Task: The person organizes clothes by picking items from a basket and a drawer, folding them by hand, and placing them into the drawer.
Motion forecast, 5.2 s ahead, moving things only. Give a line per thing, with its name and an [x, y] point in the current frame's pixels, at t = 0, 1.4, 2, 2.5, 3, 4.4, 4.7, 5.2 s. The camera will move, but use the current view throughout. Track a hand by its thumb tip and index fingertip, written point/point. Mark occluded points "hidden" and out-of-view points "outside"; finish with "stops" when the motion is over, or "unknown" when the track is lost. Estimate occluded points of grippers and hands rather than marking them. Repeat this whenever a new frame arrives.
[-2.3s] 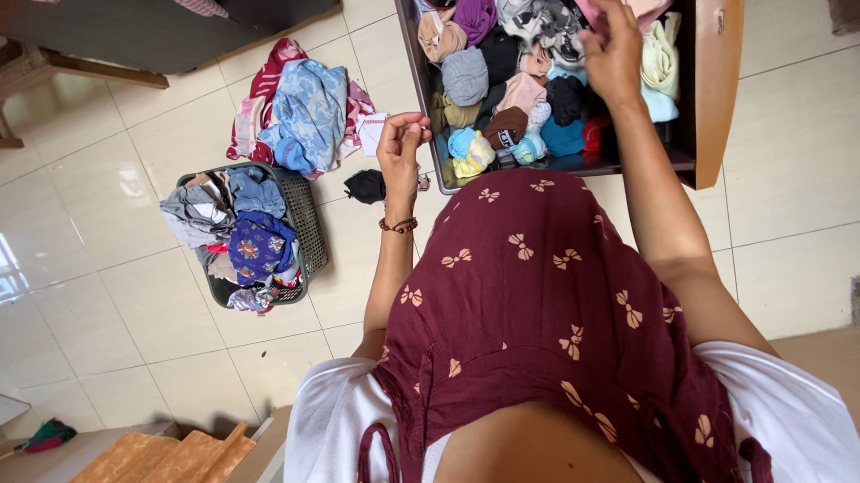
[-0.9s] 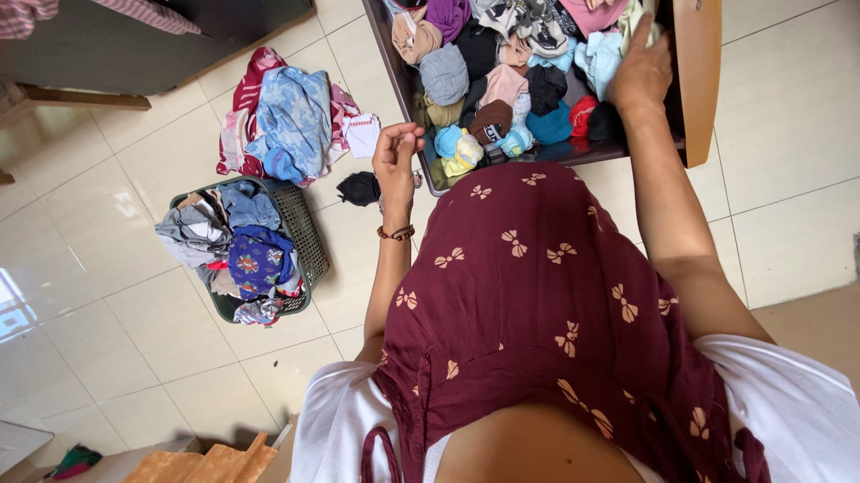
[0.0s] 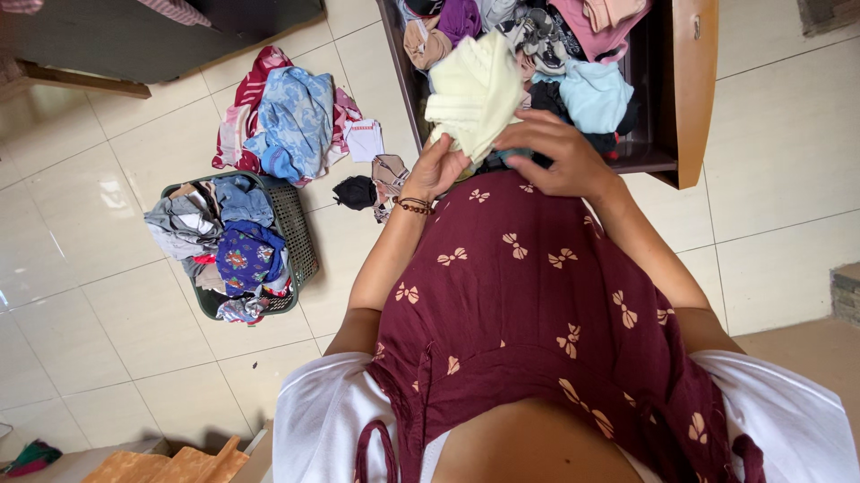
pale yellow underwear: [476, 91] [484, 100] [571, 117] [532, 87] [594, 92] [494, 85] [491, 78] [443, 55]
left hand: [442, 131]/[469, 108] [365, 55]/[398, 36] [535, 132]/[530, 89] [472, 66]/[472, 60] [503, 102]/[492, 63] [457, 52]/[477, 39] [428, 68]/[477, 58] [417, 55]/[445, 46]
right hand: [504, 167]/[497, 144] [580, 78]/[585, 67] [544, 80]/[542, 65] [623, 35]/[619, 37] [602, 44]/[598, 39] [509, 146]/[507, 139] [494, 161]/[500, 155] [563, 88]/[571, 67]

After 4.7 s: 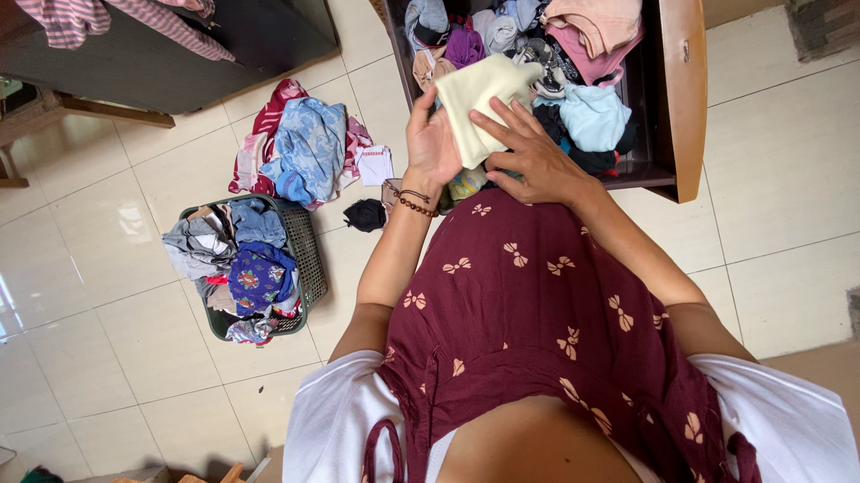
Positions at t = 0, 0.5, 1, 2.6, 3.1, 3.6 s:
pale yellow underwear: [484, 102] [440, 82] [463, 96] hidden hidden hidden
light blue underwear: [594, 117] [594, 117] [594, 117] [594, 117] [594, 117] [607, 56]
left hand: [428, 95]/[473, 86] [417, 84]/[444, 76] [418, 97]/[456, 81] unknown
right hand: [490, 179]/[496, 174] [552, 111]/[558, 92] [551, 115]/[565, 71] [569, 96]/[558, 83] [626, 94]/[622, 87] [607, 95]/[616, 60]

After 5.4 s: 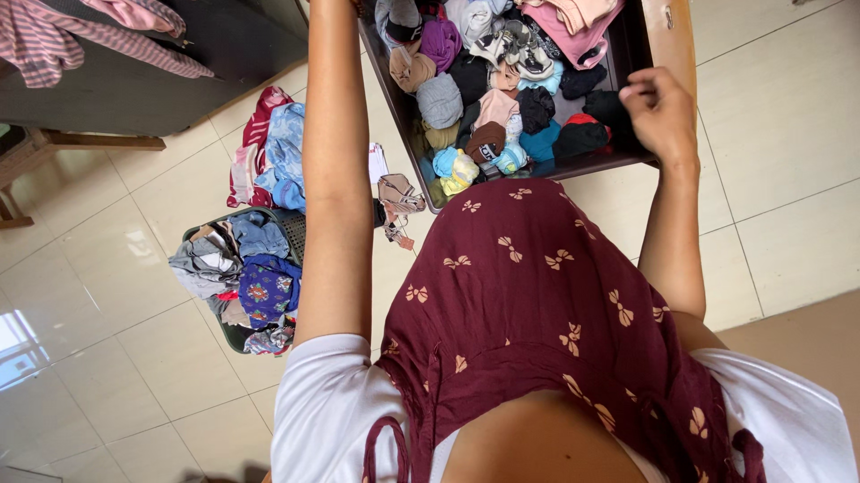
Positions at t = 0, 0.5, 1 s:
black rolled socks: [580, 140] [569, 146] [456, 138]
right hand: [626, 94]/[633, 81] [577, 148]/[583, 124] [588, 95]/[591, 85]

